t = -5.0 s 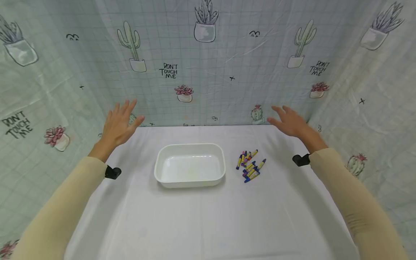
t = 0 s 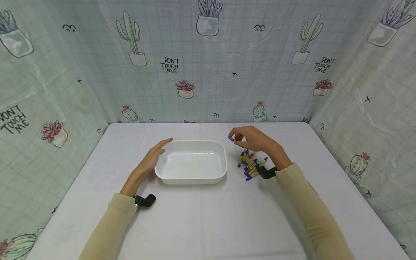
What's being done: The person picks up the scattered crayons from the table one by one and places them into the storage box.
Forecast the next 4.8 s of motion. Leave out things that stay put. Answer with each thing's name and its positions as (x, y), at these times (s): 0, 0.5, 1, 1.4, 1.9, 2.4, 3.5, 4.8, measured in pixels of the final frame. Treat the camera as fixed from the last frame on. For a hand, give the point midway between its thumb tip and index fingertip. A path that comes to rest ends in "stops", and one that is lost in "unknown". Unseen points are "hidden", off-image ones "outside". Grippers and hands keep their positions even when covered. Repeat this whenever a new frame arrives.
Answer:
purple crayon with yellow wrapper: (237, 142) (223, 141) (206, 144) (195, 148) (186, 160) (182, 168) stops
right hand: (231, 141) (216, 141) (199, 144) (188, 147) (180, 160) (178, 167) (176, 171) (217, 147)

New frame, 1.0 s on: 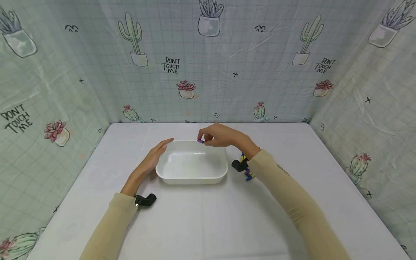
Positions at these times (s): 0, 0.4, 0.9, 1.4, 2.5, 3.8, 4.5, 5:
purple crayon with yellow wrapper: (207, 144) (196, 148) (187, 160) (183, 168) stops
right hand: (200, 144) (189, 147) (181, 159) (179, 166) (177, 170) (218, 147) (252, 148) (252, 150)

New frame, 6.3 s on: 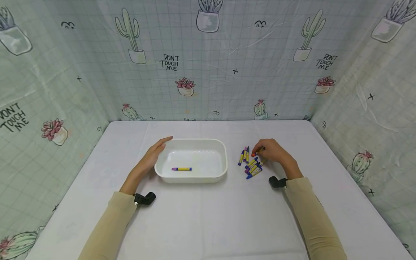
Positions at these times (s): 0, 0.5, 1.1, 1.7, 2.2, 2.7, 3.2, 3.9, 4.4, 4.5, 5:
orange-red crayon with yellow wrapper: (258, 151) (257, 151) (258, 150) (254, 150) (250, 147) (243, 142) (228, 137) (203, 141) (189, 152) (187, 154) (184, 161)
right hand: (255, 153) (254, 152) (254, 152) (250, 150) (246, 147) (239, 143) (223, 138) (198, 142) (184, 153) (182, 155) (179, 161)

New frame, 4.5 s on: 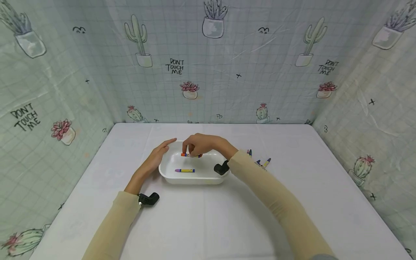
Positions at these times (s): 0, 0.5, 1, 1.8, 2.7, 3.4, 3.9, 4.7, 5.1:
orange-red crayon with yellow wrapper: (190, 155) (188, 162) (186, 166) stops
right hand: (186, 156) (183, 162) (182, 165) (181, 167) (195, 150) (221, 142) (236, 147) (242, 162) (242, 163)

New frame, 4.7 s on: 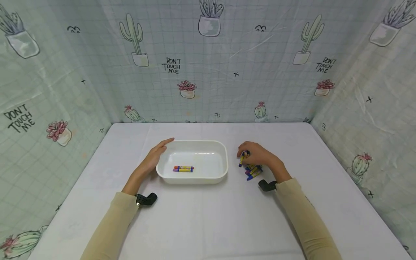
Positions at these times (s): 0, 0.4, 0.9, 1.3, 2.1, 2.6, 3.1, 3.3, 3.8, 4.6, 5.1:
black crayon with yellow wrapper: (242, 159) (242, 159) (240, 156) (239, 154) (240, 151) (241, 148) (238, 137) (233, 136) (213, 135) (189, 150) (187, 160)
right hand: (240, 161) (240, 162) (236, 159) (235, 156) (236, 152) (236, 149) (235, 139) (229, 136) (210, 136) (185, 152) (184, 160)

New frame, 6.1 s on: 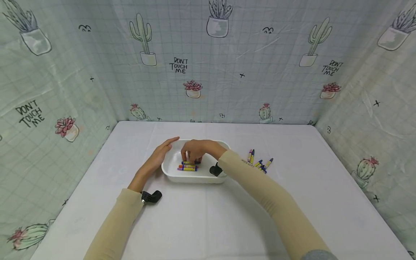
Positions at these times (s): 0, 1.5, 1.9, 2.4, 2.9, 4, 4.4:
right hand: (186, 164) (213, 149) (242, 150) (257, 156) (253, 163) (255, 167) (254, 167)

